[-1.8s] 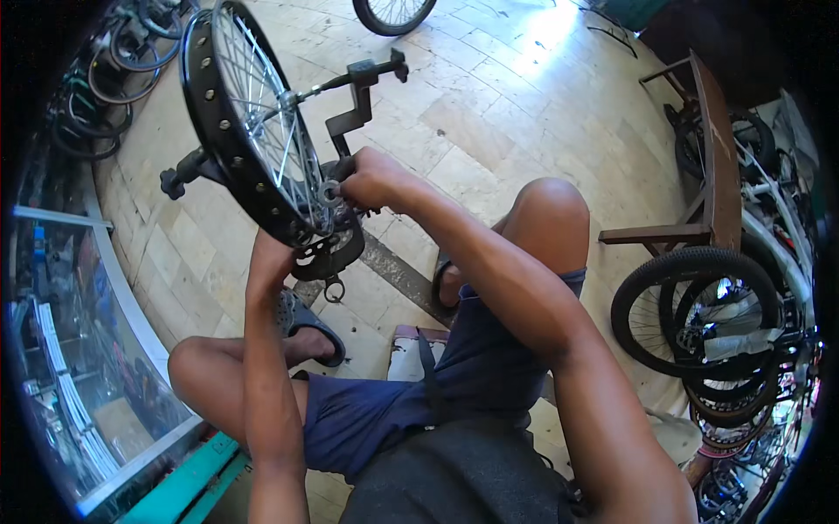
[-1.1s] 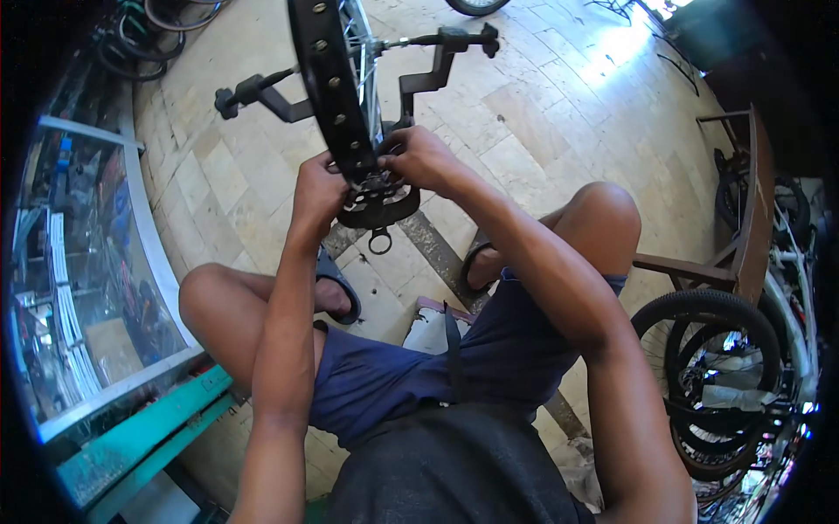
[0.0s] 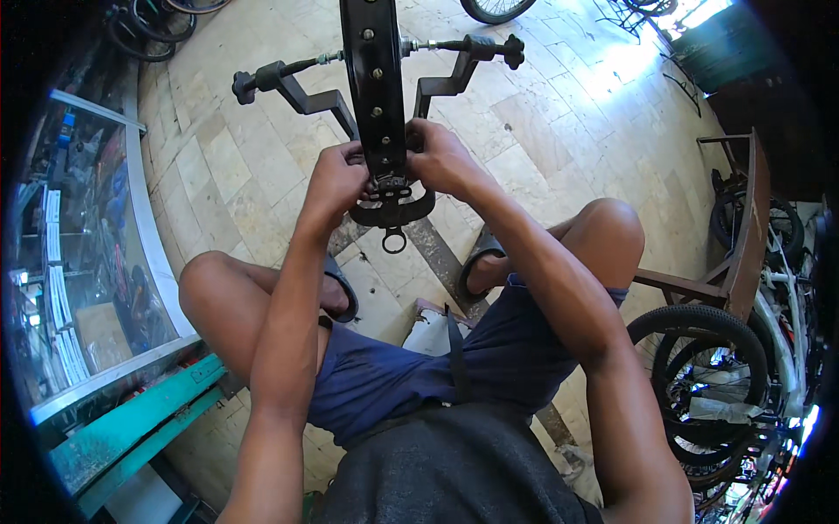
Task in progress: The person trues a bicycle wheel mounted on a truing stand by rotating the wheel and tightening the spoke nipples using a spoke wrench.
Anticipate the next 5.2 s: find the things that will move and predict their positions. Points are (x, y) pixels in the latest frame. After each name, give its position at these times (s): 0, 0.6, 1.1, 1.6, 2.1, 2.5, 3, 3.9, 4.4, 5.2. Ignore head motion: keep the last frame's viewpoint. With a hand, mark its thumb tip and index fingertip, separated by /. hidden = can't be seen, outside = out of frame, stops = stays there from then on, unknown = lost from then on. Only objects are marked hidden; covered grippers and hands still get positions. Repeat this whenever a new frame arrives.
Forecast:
black bicycle wheel with silver spokes: (374, 75) (369, 73) (388, 60) (384, 64) (376, 64) (375, 62) (375, 61) (375, 61) (349, 55) (340, 59)
round silver spoke wrench: hidden hidden hidden (422, 120) (421, 131) (421, 131) (420, 133) (418, 139) (395, 155) (381, 171)
left hand: (383, 168)/(381, 165) (388, 165)/(385, 165) (387, 167)/(389, 170) (376, 158)/(385, 153) (358, 130)/(363, 117) (367, 141)/(357, 112) (376, 150)/(360, 112) (375, 171)/(371, 154) (365, 173)/(373, 158) (371, 171)/(367, 153)
right hand: (401, 157)/(401, 150) (399, 161)/(390, 150) (400, 163)/(399, 160) (419, 114)/(408, 128) (426, 120)/(424, 140) (427, 121)/(423, 136) (423, 125)/(418, 133) (417, 132)/(413, 136) (409, 156)/(408, 158) (388, 176)/(396, 171)

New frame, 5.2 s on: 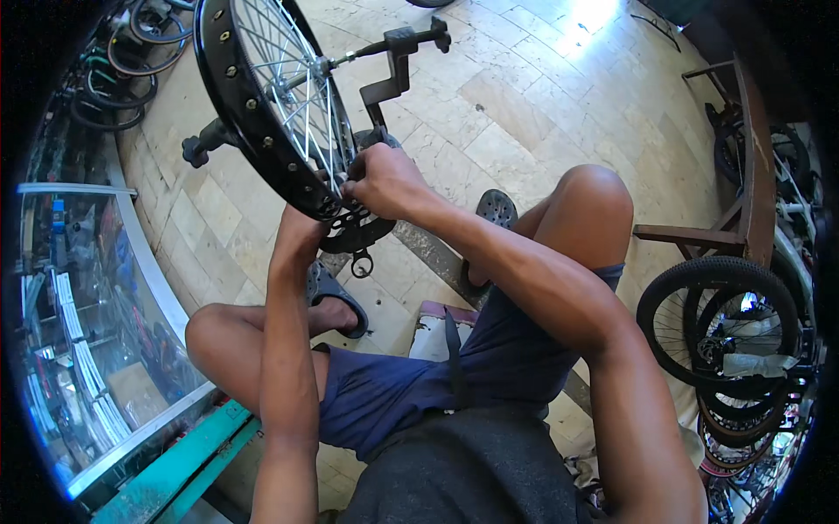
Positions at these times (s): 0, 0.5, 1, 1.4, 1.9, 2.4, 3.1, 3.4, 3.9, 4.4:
black bicycle wheel with silver spokes: (277, 94) (280, 93) (290, 92) stops
round silver spoke wrench: (346, 191) (352, 183) (363, 165) (354, 178) (358, 180) (357, 180) (356, 180) (353, 187) (357, 171) (352, 182)
left hand: (336, 194)/(331, 176) (333, 192)/(331, 194) (341, 190)/(342, 194) (336, 198)/(341, 197) (344, 190)/(346, 186) (350, 185)/(351, 184) (337, 201)/(340, 203) (347, 188)/(350, 189) (332, 199)/(338, 202) (344, 192)/(349, 190)
right hand: (353, 195)/(362, 187) (355, 180)/(358, 173) (362, 170)/(358, 164) (357, 178)/(365, 173) (355, 182)/(365, 180) (355, 185)/(358, 181) (361, 181)/(366, 176) (358, 189)/(362, 185) (364, 178)/(365, 176) (355, 191)/(363, 187)

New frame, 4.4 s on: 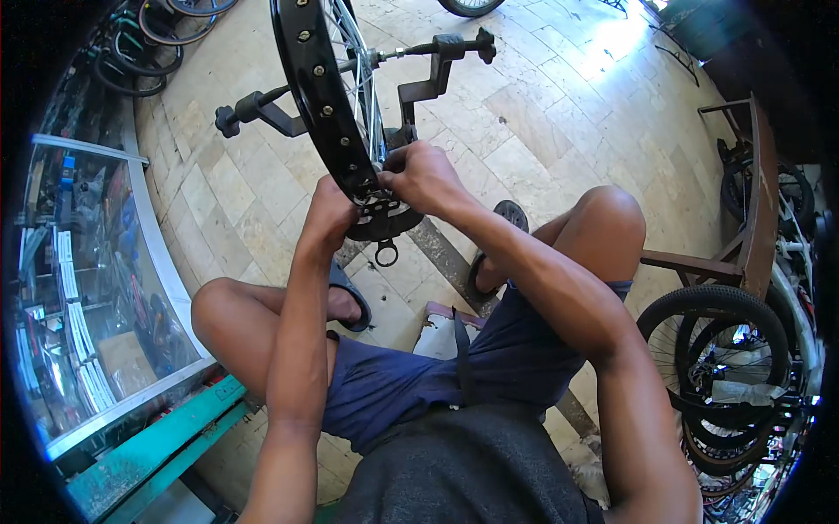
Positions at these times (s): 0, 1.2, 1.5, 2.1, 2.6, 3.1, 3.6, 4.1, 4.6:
black bicycle wheel with silver spokes: (329, 81) (326, 76) (332, 85) (329, 73) (329, 67) (328, 71) (338, 80) (356, 77) (349, 79)
left hand: (372, 183)/(376, 182) (374, 181)/(369, 173) (381, 180)/(375, 175) (354, 188)/(362, 186) (354, 187)/(363, 184) (369, 182)/(369, 190) (375, 178)/(375, 182) stops
right hand: (382, 184)/(390, 181) (381, 180)/(390, 180) (389, 177)/(391, 178) (390, 163)/(402, 168) (386, 161)/(390, 166) (383, 182)/(390, 184) (390, 181)/(397, 180) (393, 174)/(380, 171) (394, 183)/(397, 185)

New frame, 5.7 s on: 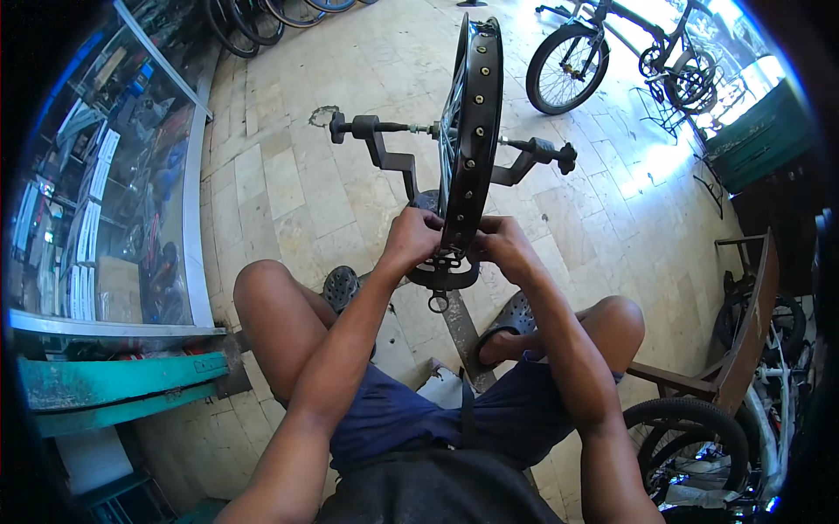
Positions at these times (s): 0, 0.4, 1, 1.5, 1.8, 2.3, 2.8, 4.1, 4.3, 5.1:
black bicycle wheel with silver spokes: (471, 134) (465, 134) (441, 132) (441, 126) (438, 129) (438, 130) (436, 130) (461, 143) (463, 140) (441, 145)
round silver spoke wrench: hidden hidden (452, 234) (439, 231) (449, 225) (443, 229) (444, 228) (479, 207) (478, 214) (459, 230)
left hand: (440, 240)/(443, 237) (438, 235)/(445, 229) (450, 236)/(445, 235) (444, 233)/(437, 235) (445, 236)/(438, 239) (441, 233)/(438, 237) (427, 224)/(430, 237) (438, 218)/(429, 199) (434, 214)/(425, 196) (428, 238)/(436, 233)
right hand: (471, 240)/(459, 238) (463, 239)/(454, 235) (451, 237)/(451, 239) (446, 232)/(454, 236) (452, 237)/(457, 238) (440, 232)/(452, 239) (445, 234)/(449, 238) (485, 212)/(484, 210) (485, 217)/(482, 219) (470, 235)/(466, 233)

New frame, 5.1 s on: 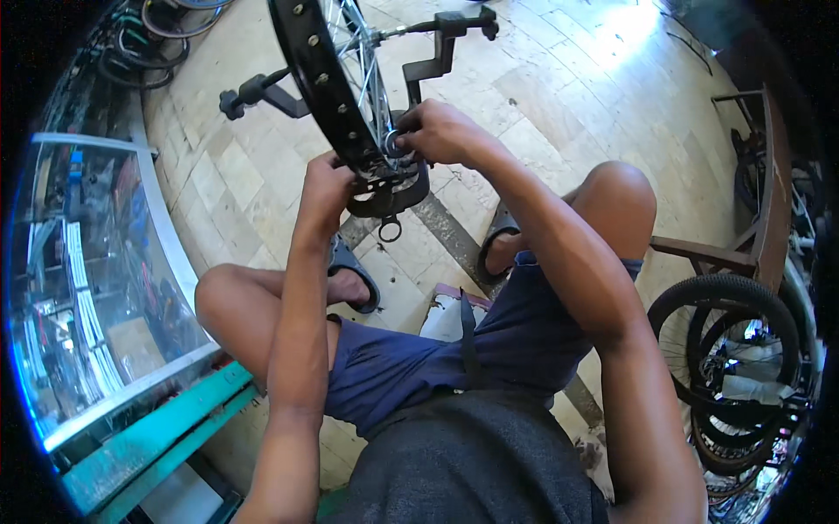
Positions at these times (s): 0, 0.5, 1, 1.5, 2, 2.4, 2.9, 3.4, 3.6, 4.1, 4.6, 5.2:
black bicycle wheel with silver spokes: (333, 68) (329, 56) (322, 52) (326, 52) (322, 51) (325, 54) (334, 62) (335, 59) (325, 60) (324, 60) (334, 51) (328, 58)
round silver spoke wrench: (396, 144) (395, 141) (391, 135) (374, 153) (371, 150) (376, 150) (390, 148) (389, 146) (384, 148) (377, 154) (390, 102) (393, 145)
left hand: (361, 167)/(368, 157) (364, 152)/(377, 149) (350, 145)/(355, 145) (362, 156)/(363, 154) (368, 153)/(361, 153) (375, 151)/(369, 158) (382, 149)/(373, 159) (373, 154)/(370, 160) (364, 151)/(363, 158) (370, 158)/(367, 166) (347, 151)/(355, 147) (373, 156)/(369, 156)
right hand: (408, 145)/(407, 145) (407, 141)/(412, 138) (402, 136)/(415, 134) (378, 159)/(385, 164) (377, 155)/(380, 161) (381, 149)/(384, 150) (386, 152)/(394, 156) (388, 146)/(397, 148) (389, 148)/(391, 150) (374, 153)/(392, 161) (396, 104)/(406, 115) (400, 143)/(408, 142)

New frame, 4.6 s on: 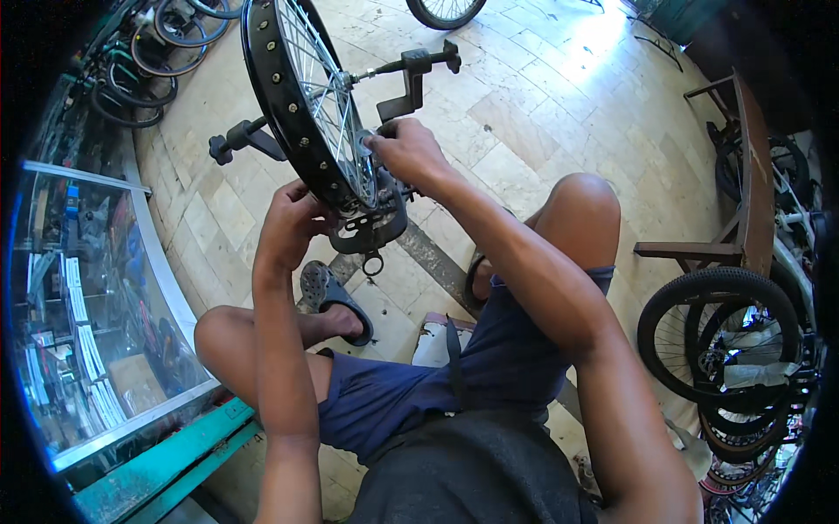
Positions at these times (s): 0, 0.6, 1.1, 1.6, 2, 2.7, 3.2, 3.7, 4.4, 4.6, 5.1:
round silver spoke wrench: (366, 141) (371, 182) (360, 179) (353, 189) (358, 189) (364, 185) (362, 180) (361, 191) (349, 176) (360, 183) (373, 178)
left hand: (327, 192)/(335, 188) (353, 194)/(350, 195) (338, 197)/(340, 194) (348, 196)/(346, 188) (351, 192)/(343, 188) (351, 192)/(351, 197) (347, 187)/(347, 193) (354, 190)/(349, 199) (337, 187)/(339, 184) (345, 193)/(346, 187) (356, 196)/(350, 189)
right hand: (370, 144)/(382, 153) (377, 180)/(386, 178) (371, 178)/(378, 180) (358, 189)/(361, 193) (359, 193)/(365, 193) (359, 183)/(367, 184) (359, 182)/(367, 184) (357, 189)/(366, 195) (358, 180)/(365, 182) (366, 187)/(371, 192) (366, 187)/(372, 190)

